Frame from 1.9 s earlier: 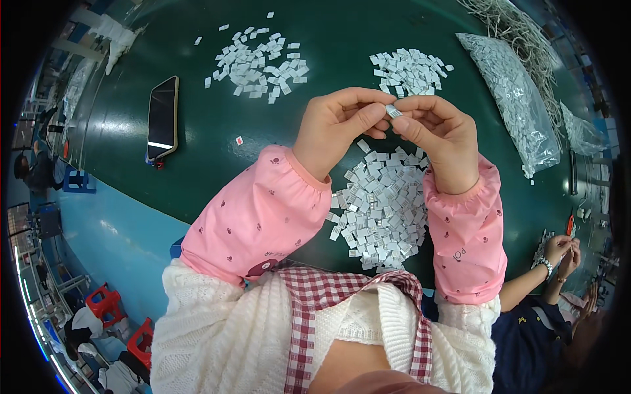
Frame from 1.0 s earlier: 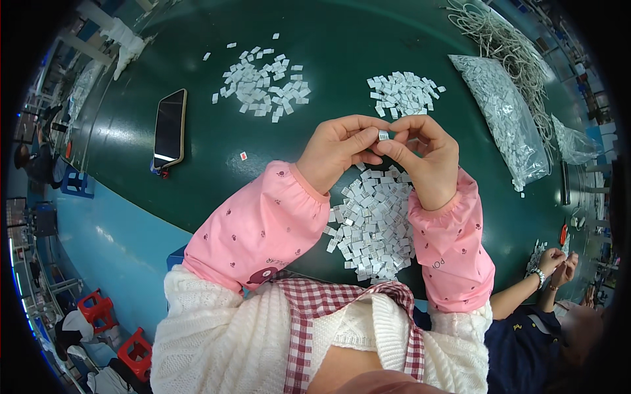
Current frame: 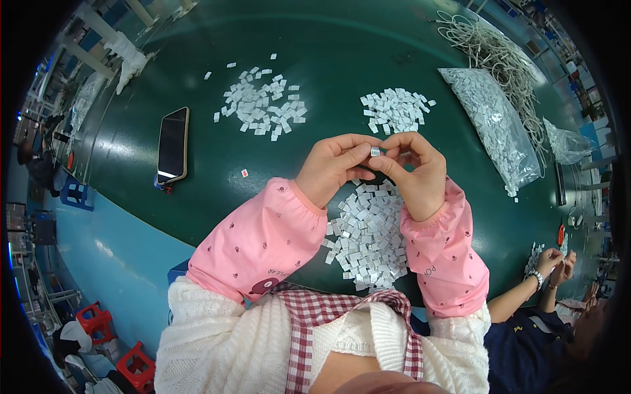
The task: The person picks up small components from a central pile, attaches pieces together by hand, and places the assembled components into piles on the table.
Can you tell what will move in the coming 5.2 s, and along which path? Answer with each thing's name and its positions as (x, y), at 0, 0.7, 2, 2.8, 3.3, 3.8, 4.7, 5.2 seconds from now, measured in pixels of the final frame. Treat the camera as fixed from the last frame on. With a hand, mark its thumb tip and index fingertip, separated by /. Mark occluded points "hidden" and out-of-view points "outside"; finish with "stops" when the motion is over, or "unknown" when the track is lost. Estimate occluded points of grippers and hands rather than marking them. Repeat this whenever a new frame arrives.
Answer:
small white plastic component: (376, 152) hidden (267, 222) (395, 175) (352, 139) (348, 142) (348, 139) (387, 161)
left hand: (365, 145)/(378, 144) (351, 146)/(359, 141) (254, 225)/(268, 209) (391, 176)/(400, 163) (347, 137)/(354, 128) (339, 140)/(349, 134) (341, 137)/(347, 128) (380, 154)/(388, 151)
right hand: (375, 160)/(384, 149) (374, 162)/(375, 155) (463, 213)/(466, 204) (441, 228)/(442, 226) (462, 219)/(466, 216) (480, 224)/(484, 219) (464, 222)/(469, 219) (439, 192)/(441, 183)

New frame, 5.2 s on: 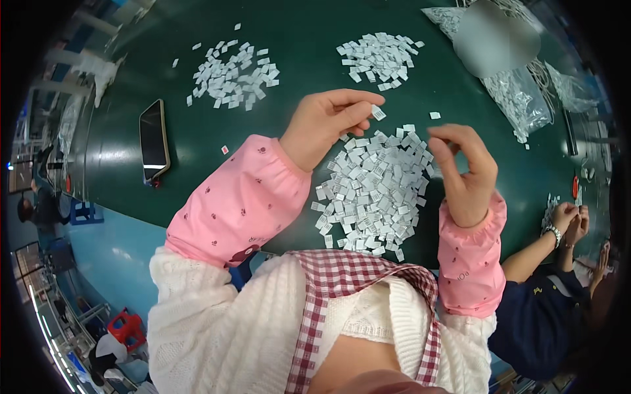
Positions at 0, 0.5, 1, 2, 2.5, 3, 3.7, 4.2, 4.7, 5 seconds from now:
small white plastic component: (378, 112) (384, 118) (388, 119) (386, 138) (387, 86) hidden hidden hidden (362, 96) hidden
small white plastic component: hidden hidden hidden hidden hidden (395, 97) (396, 94) (395, 94) (390, 85) (389, 86)
left hand: (368, 106)/(378, 101) (372, 110)/(387, 110) (376, 110)/(392, 113) (378, 139)/(385, 136) (377, 95)/(385, 89) (386, 91)/(395, 86) (384, 88)/(395, 90) (384, 85)/(395, 89) (370, 76)/(385, 88) (372, 78)/(387, 87)
right hand: (443, 142)/(444, 132) (395, 128)/(397, 122) (399, 127)/(403, 123) (429, 108)/(426, 99) (405, 88)/(405, 82) (404, 103)/(397, 95) (407, 96)/(399, 96) (404, 98)/(398, 96) (425, 85)/(427, 78) (412, 87)/(415, 84)

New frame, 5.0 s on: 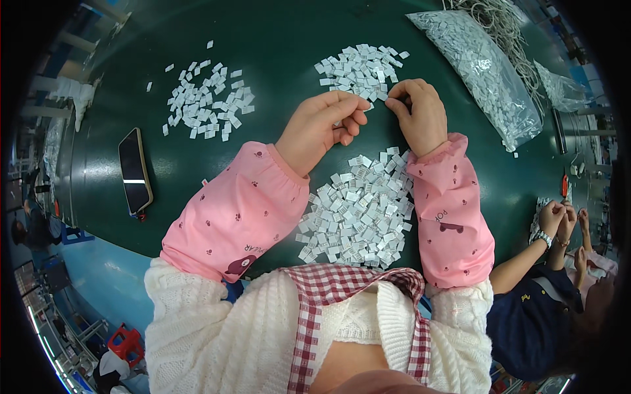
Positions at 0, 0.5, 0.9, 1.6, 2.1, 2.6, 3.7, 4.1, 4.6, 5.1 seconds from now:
small white plastic component: (383, 97) (366, 104) (373, 103) (383, 125) (382, 122) (371, 122) (335, 102) (343, 105) (362, 109) (368, 106)
left hand: (350, 99)/(366, 107) (358, 103)/(370, 105) (360, 108)/(372, 111) (372, 126)/(386, 142) (364, 116)/(384, 140) (360, 108)/(382, 129) (323, 100)/(338, 97) (334, 109)/(341, 95) (351, 105)/(359, 98) (355, 103)/(363, 99)
right hand: (393, 102)/(396, 98) (378, 111)/(381, 106) (387, 109)/(387, 96) (387, 118)/(374, 119) (388, 116)/(369, 118) (385, 117)/(369, 119) (355, 109)/(354, 103) (356, 116)/(355, 106) (369, 119)/(367, 99) (373, 116)/(370, 99)

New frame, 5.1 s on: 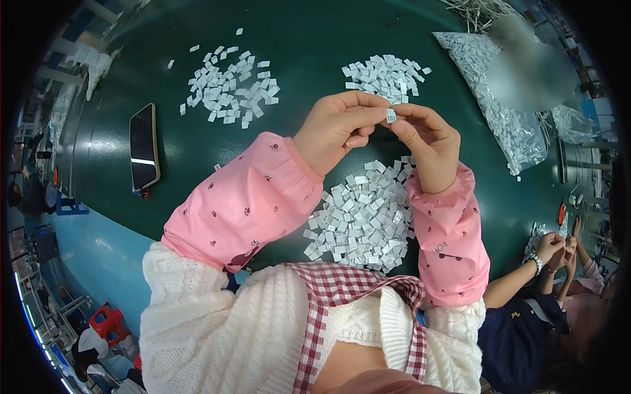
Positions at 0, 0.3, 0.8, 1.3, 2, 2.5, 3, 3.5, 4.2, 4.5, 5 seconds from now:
small white plastic component: (391, 115) (392, 116) (390, 113) (285, 70) hidden hidden hidden hidden hidden hidden hidden
small white plastic component: hidden hidden hidden hidden hidden hidden hidden (387, 116) (379, 125) (378, 126) hidden
left hand: (380, 110)/(388, 108) (382, 111)/(388, 109) (380, 107)/(389, 116) (280, 72)/(289, 74) (317, 89)/(335, 88) (343, 86)/(351, 84) (346, 92)/(353, 89) (372, 104)/(377, 109) (376, 112)/(372, 126) (375, 113)/(370, 128) (344, 81)/(356, 92)
right hand: (395, 125)/(394, 109) (394, 127)/(397, 109) (393, 125)/(399, 111) (439, 104)/(441, 98) (391, 107)/(393, 98) (372, 102)/(372, 97) (386, 103)/(388, 102) (396, 124)/(393, 125) (380, 134)/(384, 131) (379, 136)/(383, 133) (421, 111)/(424, 108)

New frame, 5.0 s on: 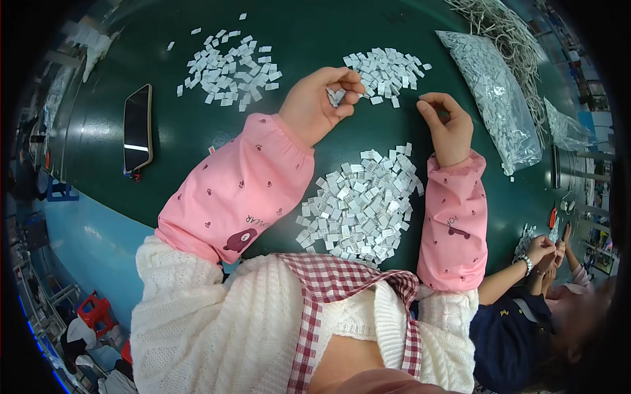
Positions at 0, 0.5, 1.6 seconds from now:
small white plastic component: (395, 101) (392, 100) (378, 101)
left hand: (344, 69)/(355, 81) (355, 84)/(364, 94) (366, 94)/(369, 103)
right hand: (418, 104)/(421, 102) (395, 108)/(399, 103) (387, 115)/(388, 105)

